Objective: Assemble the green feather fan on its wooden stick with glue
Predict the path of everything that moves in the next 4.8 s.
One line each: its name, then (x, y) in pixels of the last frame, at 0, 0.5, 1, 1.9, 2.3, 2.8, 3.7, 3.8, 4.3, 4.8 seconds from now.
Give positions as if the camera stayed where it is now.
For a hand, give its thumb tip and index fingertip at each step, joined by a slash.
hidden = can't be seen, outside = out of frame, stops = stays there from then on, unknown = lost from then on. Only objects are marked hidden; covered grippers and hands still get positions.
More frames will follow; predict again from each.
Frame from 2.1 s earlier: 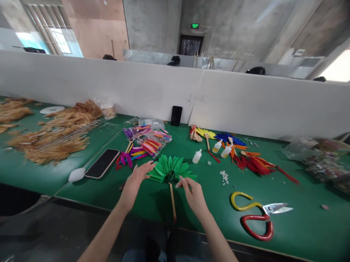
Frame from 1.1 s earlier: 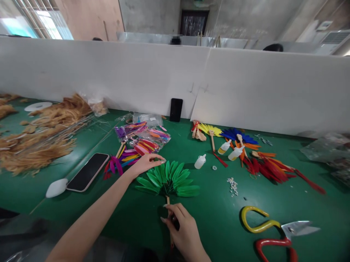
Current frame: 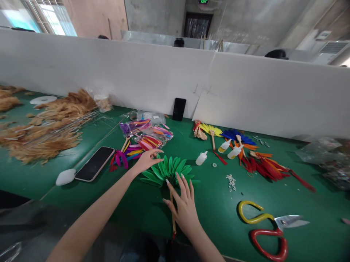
left hand: (163, 160)/(163, 153) (160, 157)/(161, 153) (164, 155)/(165, 151) (155, 154)/(158, 145) (168, 201)/(169, 180) (170, 199)/(170, 179) (172, 204)/(171, 181) (172, 204)/(171, 181) (173, 208)/(172, 183) (174, 214)/(172, 187)
right hand: (167, 199)/(167, 182) (167, 199)/(167, 182) (166, 200)/(167, 181) (166, 200)/(167, 180) (175, 201)/(177, 183) (172, 203)/(176, 181) (174, 203)/(176, 183) (174, 203)/(176, 183) (171, 204)/(176, 183) (171, 203)/(176, 182)

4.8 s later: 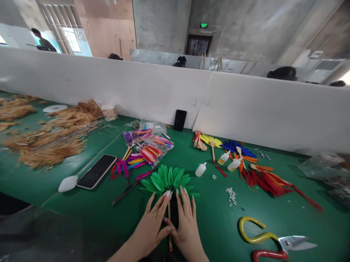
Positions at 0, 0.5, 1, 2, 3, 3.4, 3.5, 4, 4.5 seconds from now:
left hand: (172, 226)/(171, 198) (172, 227)/(171, 198) (171, 220)/(171, 194) (169, 218)/(170, 194) (170, 213)/(173, 193) unknown
right hand: (170, 215)/(175, 193) (170, 215)/(176, 192) (171, 215)/(177, 193) (180, 213)/(178, 213) (183, 212)/(181, 208) (183, 212)/(181, 208) (183, 212)/(181, 208) (183, 212)/(181, 208) (183, 212)/(181, 212)

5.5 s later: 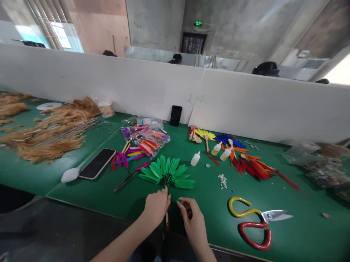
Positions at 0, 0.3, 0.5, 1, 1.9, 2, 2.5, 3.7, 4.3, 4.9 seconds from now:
green feather fan on wooden stick: (167, 176) (168, 176) (167, 173) (169, 165) (176, 164) (178, 164) (167, 158) (164, 161) (162, 161) (161, 161)
left hand: (168, 194)/(164, 197) (165, 196)/(164, 198) (165, 194)/(163, 197) (166, 189)/(164, 182) (164, 187)/(166, 182) (164, 189)/(166, 185) (165, 176)/(168, 170) (163, 174)/(165, 179) (162, 174)/(164, 176) (161, 173)/(164, 176)
right hand: (181, 204)/(180, 203) (178, 204)/(176, 205) (176, 201)/(172, 202) (171, 185)/(162, 180) (171, 179)/(164, 176) (172, 178)/(165, 175) (165, 177)/(162, 174) (164, 186)/(166, 181) (191, 168)/(188, 177) (190, 172)/(188, 181)

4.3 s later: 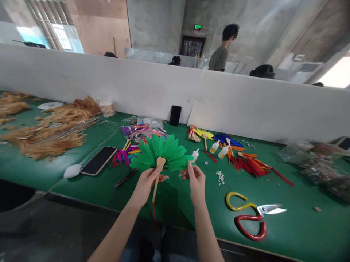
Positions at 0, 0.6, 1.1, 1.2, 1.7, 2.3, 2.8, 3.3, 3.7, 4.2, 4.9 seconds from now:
green feather fan on wooden stick: (162, 156) (161, 156) (161, 157) (162, 159) (168, 165) (168, 169) (168, 168) (169, 168) (167, 168) stops
left hand: (162, 168)/(164, 171) (161, 167)/(164, 171) (161, 169)/(164, 173) (162, 169)/(165, 175) (167, 176)/(167, 188) (167, 181)/(167, 190) (167, 179)/(169, 187) (168, 181)/(170, 188) (166, 180)/(168, 187) stops
right hand: (190, 163)/(187, 171) (188, 167)/(187, 175) (194, 167)/(188, 171) (193, 166)/(190, 172) (209, 146)/(202, 147) (165, 141)/(165, 145) (171, 140)/(171, 143) (168, 145)/(165, 143) (166, 141)/(165, 144) (170, 147)/(178, 153) (171, 143)/(173, 149)

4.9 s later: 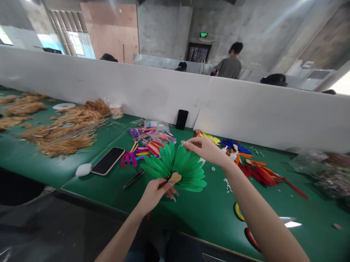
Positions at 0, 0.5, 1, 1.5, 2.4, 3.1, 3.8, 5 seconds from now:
green feather fan on wooden stick: (176, 170) (177, 171) (178, 172) (177, 171) (181, 177) (181, 176) (182, 177) (185, 178)
left hand: (174, 182)/(175, 191) (176, 183)/(176, 194) (177, 183)/(177, 195) (175, 182)/(176, 194) (181, 183)/(181, 198) (182, 186)/(182, 200) (183, 186)/(183, 200) (185, 188)/(183, 202)
right hand: (183, 146)/(184, 152) (177, 147)/(181, 153) (177, 144)/(181, 151) (183, 149)/(190, 157) (155, 174)/(156, 160) (163, 153)/(167, 160) (158, 156)/(163, 157) (154, 156)/(160, 160)

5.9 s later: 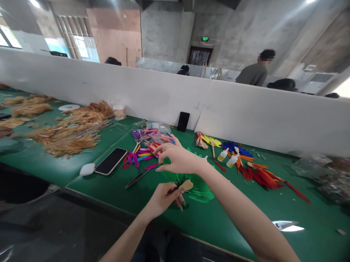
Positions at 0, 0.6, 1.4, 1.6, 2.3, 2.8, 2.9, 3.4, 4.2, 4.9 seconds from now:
green feather fan on wooden stick: (186, 180) (187, 180) (187, 175) (184, 171) (179, 164) (184, 162) (184, 162) (182, 161) (183, 162) (184, 165)
left hand: (186, 188)/(183, 201) (186, 189)/(183, 200) (184, 187)/(183, 199) (183, 183)/(184, 195) (180, 176)/(179, 186) (177, 175)/(177, 165) (176, 174)/(175, 163) (175, 175)/(171, 156) (166, 180)/(159, 169) (127, 166)/(132, 173)
right hand: (157, 171)/(164, 171) (160, 168)/(162, 165) (206, 159)/(197, 156) (210, 197)/(204, 209) (184, 197)/(180, 198) (176, 180)/(175, 171) (176, 177)/(174, 169) (175, 173)/(173, 171) (179, 173)/(179, 174) (187, 174)/(179, 175)

